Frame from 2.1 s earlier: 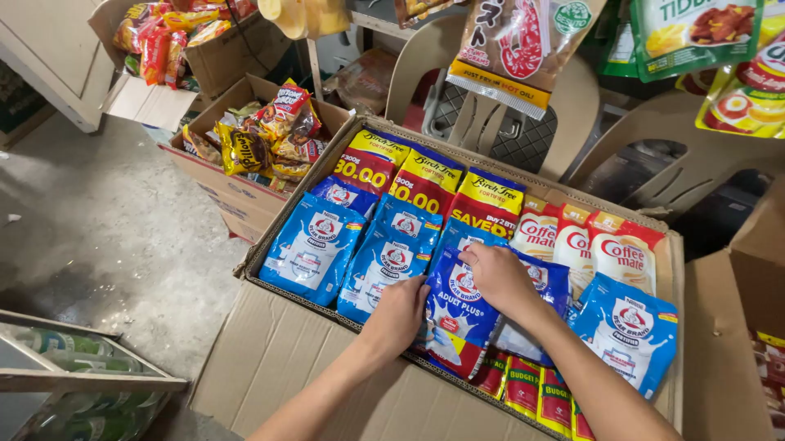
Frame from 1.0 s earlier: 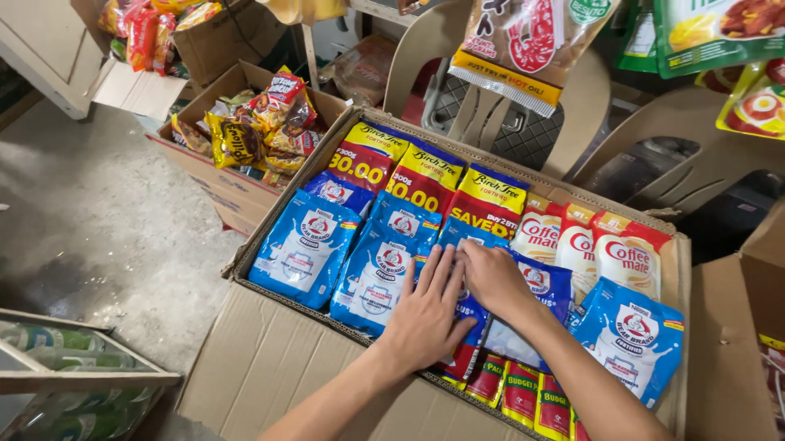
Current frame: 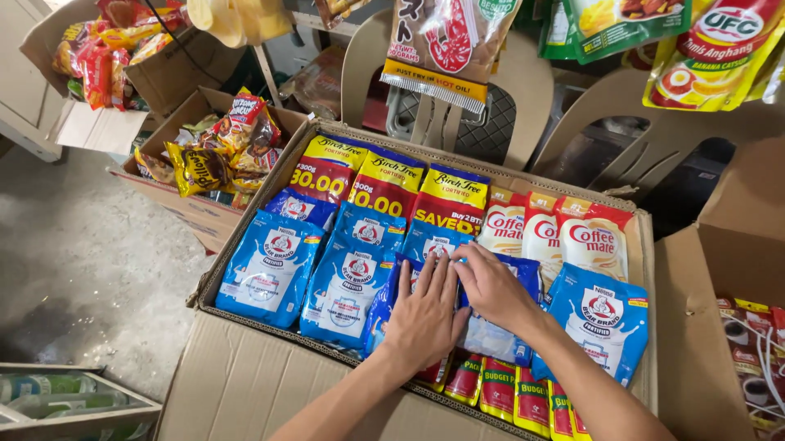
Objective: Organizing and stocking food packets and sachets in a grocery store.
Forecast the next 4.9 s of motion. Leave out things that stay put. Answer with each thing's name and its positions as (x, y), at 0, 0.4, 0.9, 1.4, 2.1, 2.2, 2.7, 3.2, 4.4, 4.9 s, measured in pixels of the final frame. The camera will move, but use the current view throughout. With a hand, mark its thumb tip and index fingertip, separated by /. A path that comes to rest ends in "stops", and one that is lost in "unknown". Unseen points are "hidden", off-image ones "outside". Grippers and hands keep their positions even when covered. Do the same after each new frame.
left hand: (467, 310)/(448, 265) (469, 309)/(448, 264) (403, 260)/(393, 257) (404, 252)/(397, 257) (408, 257)/(398, 261) (408, 257)/(398, 261) (437, 262)/(429, 258) (441, 264)/(434, 261) (445, 258)/(434, 264) (444, 271)/(438, 266)
right hand: (458, 266)/(457, 257) (457, 269)/(460, 262) (453, 279)/(457, 272) stops

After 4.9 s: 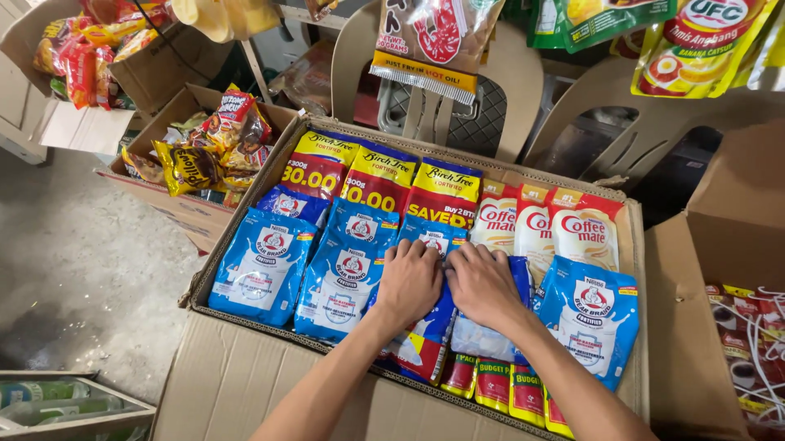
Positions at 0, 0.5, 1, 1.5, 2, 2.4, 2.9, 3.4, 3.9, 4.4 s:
bunch of red and white swan-logo sachets: hidden hidden hidden (760, 320) (760, 320) (760, 320) (760, 320) (760, 320) (760, 320) outside
left hand: (439, 266)/(433, 261) (440, 268)/(433, 261) (439, 299)/(439, 267) (441, 299)/(440, 263) (441, 290)/(442, 262) (460, 328)/(442, 274) (472, 323)/(451, 271) (690, 329)/(706, 281) outside (743, 314)/(754, 307)
right hand: (448, 274)/(454, 267) (449, 276)/(452, 258) (447, 306)/(465, 258) (448, 302)/(461, 256) (450, 301)/(463, 256) (462, 291)/(475, 254) (482, 302)/(487, 264) (711, 332)/(719, 303) outside outside

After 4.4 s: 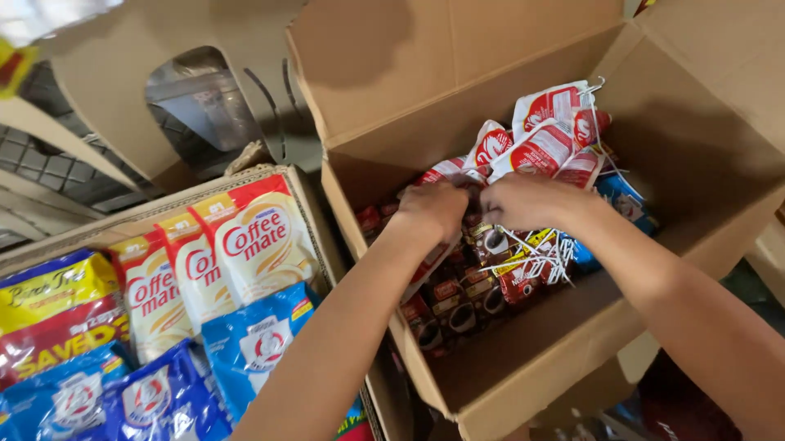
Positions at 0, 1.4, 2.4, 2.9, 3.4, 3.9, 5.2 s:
light blue Bear Brand milk pouch: (619, 211) (626, 219) (619, 210) (626, 150) (552, 116) (411, 146) outside
bunch of red and white swan-logo sachets: (521, 149) (533, 177) stops
left hand: (445, 226)/(455, 207) (611, 251)/(618, 244) (647, 204)/(632, 195) (671, 249)/(716, 181) (478, 230)/(476, 201) (319, 279)/(337, 260) outside
right hand: (489, 222)/(493, 216) (649, 206)/(660, 204) (735, 132)/(719, 126) (782, 112)/(688, 122) (765, 91)/(651, 56) (534, 150)/(418, 101) outside

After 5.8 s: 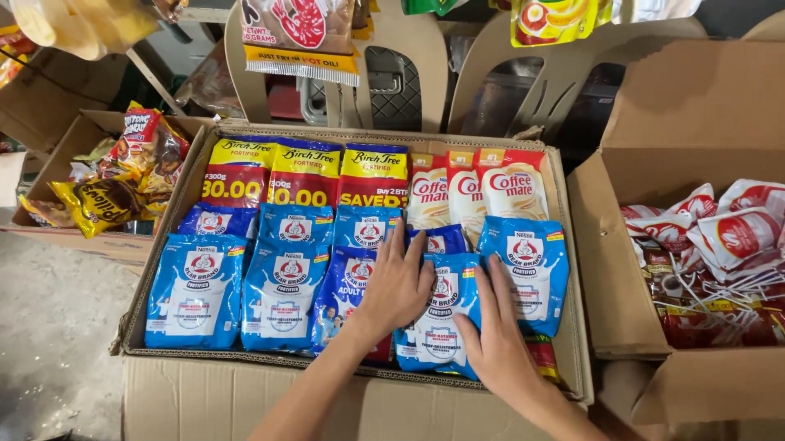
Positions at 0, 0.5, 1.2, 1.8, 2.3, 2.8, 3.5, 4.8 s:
bunch of red and white swan-logo sachets: (718, 227) (718, 227) (718, 227) (718, 227) (718, 227) (718, 227) (731, 218) (737, 248)
left hand: (428, 262)/(418, 230) (430, 216)/(430, 209) (452, 252)/(452, 226) (453, 253)/(446, 213) (525, 246)/(521, 202) (770, 265)/outside outside (664, 275)/(666, 265)
right hand: (457, 315)/(481, 268) (444, 343)/(467, 289) (434, 330)/(461, 275) (421, 336)/(458, 263) (535, 318)/(561, 254) outside outside outside

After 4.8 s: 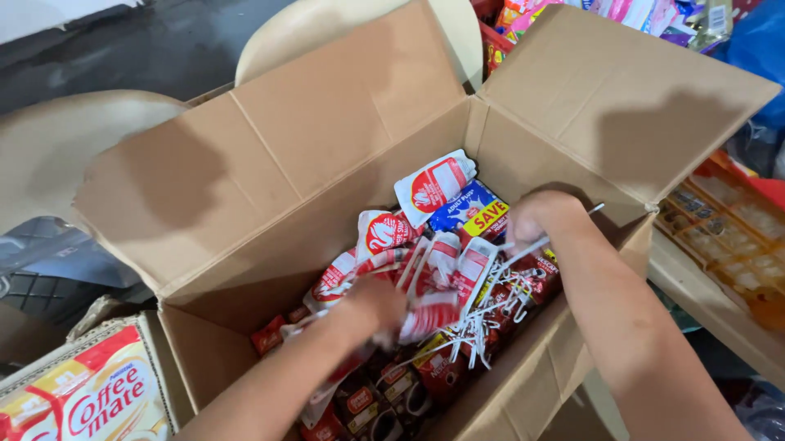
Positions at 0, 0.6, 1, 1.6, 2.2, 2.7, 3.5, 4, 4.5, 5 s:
dark blue Adult Plus pouch with yellow SAVE band: (473, 213) (473, 213) (476, 165) (490, 183) hidden hidden hidden outside outside outside
bunch of red and white swan-logo sachets: (417, 272) (328, 355) stops
left hand: (390, 334)/(392, 313) (456, 202)/(445, 207) (448, 188)/(439, 202) (449, 178)/(454, 202) (311, 262)/(320, 237) outside outside outside outside outside
right hand: (516, 254)/(512, 251) (507, 194)/(523, 201) (490, 193)/(509, 194) (500, 164)/(501, 156) (417, 336)/(427, 333) outside outside outside outside outside

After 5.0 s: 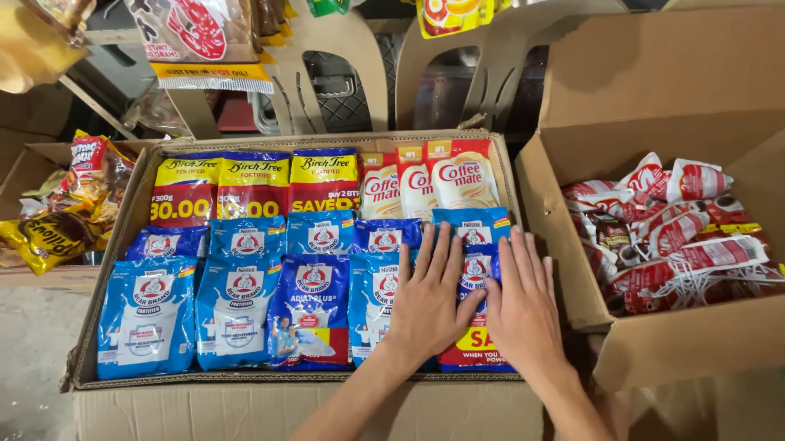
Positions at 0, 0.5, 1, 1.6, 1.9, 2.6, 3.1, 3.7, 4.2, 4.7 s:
left hand: (484, 290)/(455, 237) (485, 286)/(450, 233) (487, 275)/(457, 224) (481, 263)/(453, 222) (477, 267)/(453, 224) (410, 256)/(391, 220) (436, 235)/(416, 198) outside outside outside
right hand: (495, 282)/(510, 242) (483, 276)/(508, 232) (490, 262)/(496, 224) (476, 263)/(489, 223) (478, 265)/(486, 228) (433, 261)/(446, 223) (445, 241)/(455, 213) outside outside outside

